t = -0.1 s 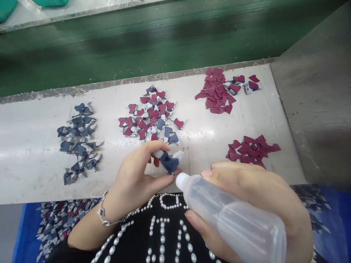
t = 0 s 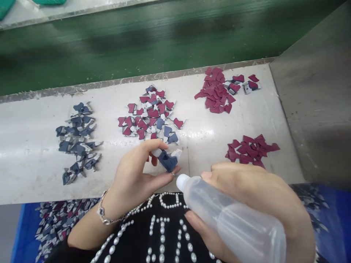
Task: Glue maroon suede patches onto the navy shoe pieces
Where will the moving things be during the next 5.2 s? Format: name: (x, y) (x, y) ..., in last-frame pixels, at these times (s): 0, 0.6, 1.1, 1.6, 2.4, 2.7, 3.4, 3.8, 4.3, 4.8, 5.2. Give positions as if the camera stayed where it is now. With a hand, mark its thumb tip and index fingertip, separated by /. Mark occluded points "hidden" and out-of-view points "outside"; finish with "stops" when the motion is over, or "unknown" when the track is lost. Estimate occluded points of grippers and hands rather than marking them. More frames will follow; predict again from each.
translucent glue bottle: (233, 218) (236, 210) (244, 205) (282, 172) (198, 134) stops
navy and grey shoe piece: (168, 160) (165, 159) (167, 161) (160, 163) (154, 164) (162, 160) (166, 159) (164, 157) (163, 157) (166, 155) (166, 155)
maroon suede patch: hidden hidden hidden hidden hidden hidden (217, 158) (196, 153) (187, 158) (174, 161) (166, 161)
left hand: (173, 166)/(167, 148) (171, 163)/(164, 146) (172, 165)/(165, 148) (171, 170)/(158, 153) (169, 179)/(152, 159) (172, 171)/(159, 155) (178, 169)/(167, 156) (175, 164)/(165, 153) (174, 166)/(163, 154) (170, 160)/(164, 153) (171, 164)/(164, 158)
right hand: (191, 204)/(212, 213) (183, 196)/(208, 201) (188, 186)/(208, 193) (232, 162)/(243, 131) (219, 153)/(219, 142) (225, 158)/(222, 150) (220, 157)/(216, 160) (212, 159)/(204, 156) (187, 159)/(180, 156) (177, 162)/(186, 162) (169, 164)/(180, 153)

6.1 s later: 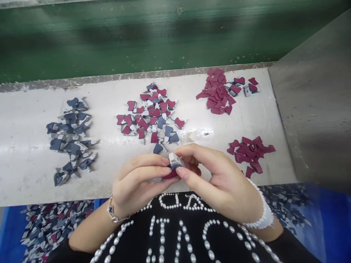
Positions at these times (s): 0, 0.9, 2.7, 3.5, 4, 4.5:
navy and grey shoe piece: (174, 164) (172, 157) (169, 185) hidden hidden hidden
maroon suede patch: (171, 175) (171, 163) (165, 184) hidden hidden hidden
left hand: (178, 176)/(168, 172) (173, 169)/(167, 154) (170, 189)/(172, 174) (153, 123)/(152, 108) (89, 128)/(90, 124) (135, 120)/(139, 114)
right hand: (178, 169)/(173, 161) (181, 166)/(169, 147) unknown

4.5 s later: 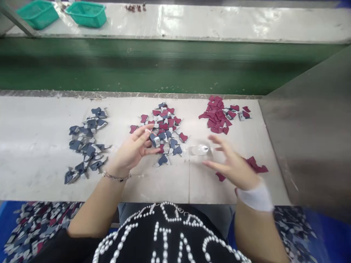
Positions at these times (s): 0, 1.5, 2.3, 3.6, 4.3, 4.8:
translucent glue bottle: (199, 150) (223, 189) (224, 186) (226, 193) (225, 187) (213, 158)
navy and grey shoe piece: (155, 140) (180, 169) (180, 167) (177, 165) (177, 167) (173, 167)
left hand: (151, 131)/(153, 126) (189, 181)/(184, 162) (187, 178)/(183, 159) (179, 168)/(177, 157) (179, 171)/(178, 158) (181, 174)/(173, 162)

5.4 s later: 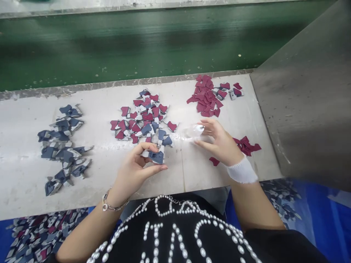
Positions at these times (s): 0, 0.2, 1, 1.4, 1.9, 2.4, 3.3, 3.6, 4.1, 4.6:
navy and grey shoe piece: (156, 156) (159, 159) (164, 158) (160, 153) (158, 153) (162, 156) (162, 160) (163, 161) (165, 166) (164, 166)
maroon suede patch: (214, 161) (215, 161) (188, 168) (163, 163) (158, 157) (161, 164) (160, 167) (162, 168) (163, 174) (160, 173)
left hand: (166, 164)/(157, 153) (167, 167)/(158, 155) (169, 166)/(161, 156) (164, 158)/(156, 153) (167, 162)/(158, 155) (167, 166)/(160, 161) (168, 170)/(157, 169) (173, 170)/(172, 158) (170, 176)/(174, 169) (170, 177)/(173, 174)
right hand: (197, 141)/(200, 127) (214, 160)/(215, 157) (189, 164)/(185, 157) (173, 160)/(177, 159) (165, 158)/(173, 156) (167, 155)/(162, 153) (176, 163)/(160, 147) (179, 165)/(159, 151) (178, 169)/(159, 158) (174, 172)/(158, 159)

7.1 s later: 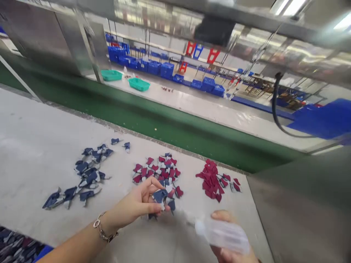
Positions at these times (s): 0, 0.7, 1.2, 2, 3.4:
translucent glue bottle: (222, 235) (212, 240) (211, 243) (209, 253) outside
navy and grey shoe piece: (160, 197) (164, 210) (172, 214) stops
left hand: (164, 207)/(161, 192) (172, 221)/(170, 198) (176, 227)/(176, 204) (178, 237)/(181, 205) (169, 230)/(179, 200)
right hand: (224, 249)/(210, 220) (194, 241)/(201, 223) (191, 238)/(202, 222) (185, 240)/(198, 233) (183, 253)/(194, 258)

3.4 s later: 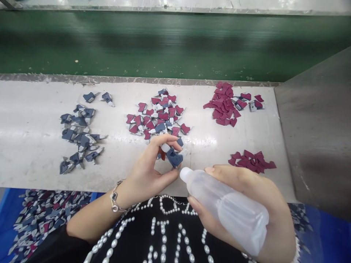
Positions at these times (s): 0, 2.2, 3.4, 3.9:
translucent glue bottle: (228, 207) (274, 189) (205, 142) (205, 142)
navy and grey shoe piece: (174, 157) (173, 161) (177, 177) (177, 159)
left hand: (174, 167)/(178, 140) (182, 172)/(175, 153) (188, 195)/(179, 172) (183, 169)/(178, 155)
right hand: (189, 190)/(203, 195) (231, 176)/(237, 158) (226, 159)/(222, 152) (225, 155)/(224, 155)

